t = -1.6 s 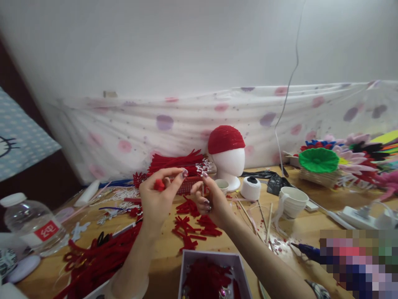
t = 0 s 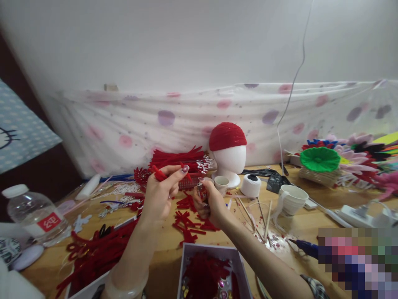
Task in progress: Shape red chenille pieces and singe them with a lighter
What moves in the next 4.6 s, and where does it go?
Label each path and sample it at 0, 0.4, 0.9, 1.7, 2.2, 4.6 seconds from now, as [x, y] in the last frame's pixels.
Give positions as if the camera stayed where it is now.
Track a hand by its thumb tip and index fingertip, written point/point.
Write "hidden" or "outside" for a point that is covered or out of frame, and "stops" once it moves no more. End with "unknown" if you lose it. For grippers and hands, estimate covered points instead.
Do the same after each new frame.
red lighter: [203, 194] [201, 193] [202, 192] [202, 195] [235, 171] [245, 163]
bunch of short red chenille pieces: [159, 174] [161, 175] [161, 175] [162, 174] [187, 192] [208, 218]
left hand: [189, 169]/[182, 169] [193, 169]/[186, 170] [192, 170]/[185, 171] [192, 169]/[183, 173] [210, 203]/[207, 200] [216, 225]/[219, 229]
right hand: [198, 181]/[201, 199] [195, 183]/[199, 204] [198, 178]/[202, 200] [196, 183]/[200, 202] [234, 152]/[233, 178] [244, 150]/[243, 163]

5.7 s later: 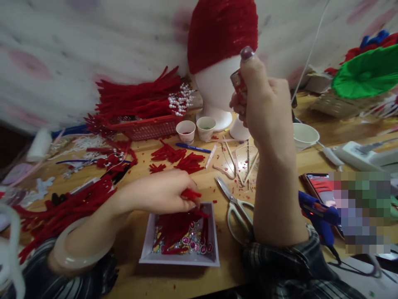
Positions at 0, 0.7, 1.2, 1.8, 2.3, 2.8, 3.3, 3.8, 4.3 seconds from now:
red lighter: [240, 87] [235, 85] [189, 144] [187, 127] [181, 123] [167, 140] [157, 150] [170, 135] [176, 121]
bunch of short red chenille pieces: hidden [186, 183] [165, 152] [103, 130] [64, 130] outside [6, 138] [0, 143] [131, 188]
short red chenille piece: hidden [193, 195] [178, 156] [156, 131] [133, 121] [96, 122] [106, 124] [97, 113] [134, 115]
right hand: [242, 45]/[236, 99] [239, 42]/[230, 102] [182, 164]/[190, 160] [161, 143]/[183, 150] [139, 137]/[159, 145] [162, 130]/[166, 153] [152, 135]/[159, 162] [158, 99]/[157, 146] [131, 125]/[167, 141]

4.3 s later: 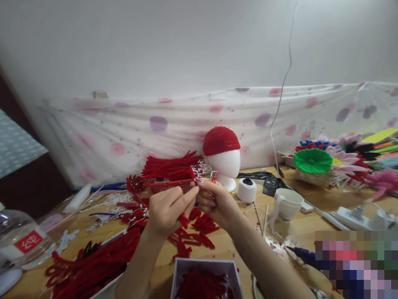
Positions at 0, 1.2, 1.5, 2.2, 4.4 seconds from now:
red lighter: [213, 180] [191, 199] [191, 199] [211, 185] hidden
bunch of short red chenille pieces: [183, 219] [145, 187] [146, 187] [143, 187] [178, 202]
short red chenille piece: [193, 177] [177, 179] [177, 180] [174, 180] hidden
left hand: [189, 194]/[198, 192] [181, 179]/[174, 180] [180, 178]/[174, 179] [176, 178]/[170, 180] [198, 205]/[196, 205]
right hand: [197, 181]/[205, 190] [187, 189]/[191, 208] [186, 191]/[191, 211] [209, 165]/[210, 191] unknown

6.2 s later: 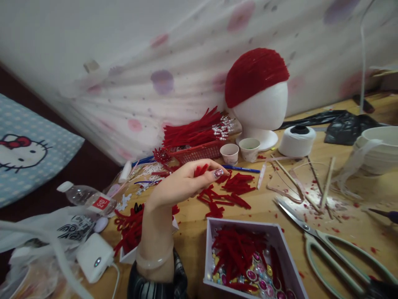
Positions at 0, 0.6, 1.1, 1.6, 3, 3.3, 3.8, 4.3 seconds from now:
red lighter: hidden hidden [236, 145] [249, 132] [217, 163] [213, 169] [212, 173] [239, 143]
bunch of short red chenille pieces: [201, 171] [200, 169] [205, 167] [171, 155] [146, 157] [150, 157] stops
short red chenille piece: hidden hidden hidden [206, 142] [181, 147] [184, 148] [188, 150] [190, 139]
left hand: [225, 172]/[228, 178] [226, 170]/[230, 174] [227, 178]/[231, 160] [196, 139]/[196, 149] [167, 133]/[167, 133] [170, 133]/[170, 134] [173, 133]/[172, 134] [171, 133]/[169, 138]

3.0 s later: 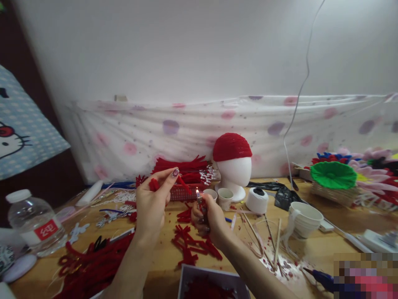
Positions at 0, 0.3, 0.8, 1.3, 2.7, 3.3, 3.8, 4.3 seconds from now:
red lighter: [201, 203] [199, 208] [198, 211] [224, 192] [201, 210] [198, 210] [220, 190] [215, 194]
bunch of short red chenille pieces: [154, 184] [156, 185] [157, 185] [157, 186] [162, 187] [159, 185] [159, 186] [187, 205]
short red chenille piece: [183, 184] [185, 185] [188, 187] [192, 180] [190, 191] [187, 189] [188, 190] hidden
left hand: [179, 171]/[174, 170] [180, 172]/[176, 171] [182, 172]/[177, 172] [182, 172]/[175, 174] [196, 184]/[188, 185] [192, 179]/[185, 183] [193, 183]/[185, 187] [210, 226]/[209, 203]
right hand: [198, 194]/[200, 214] [194, 194]/[198, 219] [195, 194]/[198, 219] [210, 183]/[201, 191] [195, 198]/[198, 217] [192, 200]/[196, 224] [220, 170]/[220, 199] [194, 201]/[195, 200]

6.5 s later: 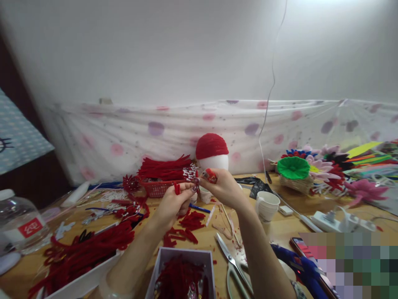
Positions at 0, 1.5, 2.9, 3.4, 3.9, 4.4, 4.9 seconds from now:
red lighter: [210, 176] [234, 182] [210, 186] [222, 181] [229, 185] [195, 186] [196, 187]
bunch of short red chenille pieces: [178, 189] [165, 208] [178, 195] [167, 190] [174, 194] stops
left hand: [200, 188]/[194, 190] [179, 217]/[177, 221] [197, 198]/[199, 188] [181, 184]/[185, 191] [187, 191]/[186, 194] [177, 176]/[179, 200] [184, 180]/[178, 196]
right hand: [197, 179]/[208, 187] [234, 192]/[234, 193] [194, 189]/[195, 208] [210, 185]/[209, 193] [221, 188]/[225, 198] [180, 194]/[179, 195] [179, 194]/[180, 197]

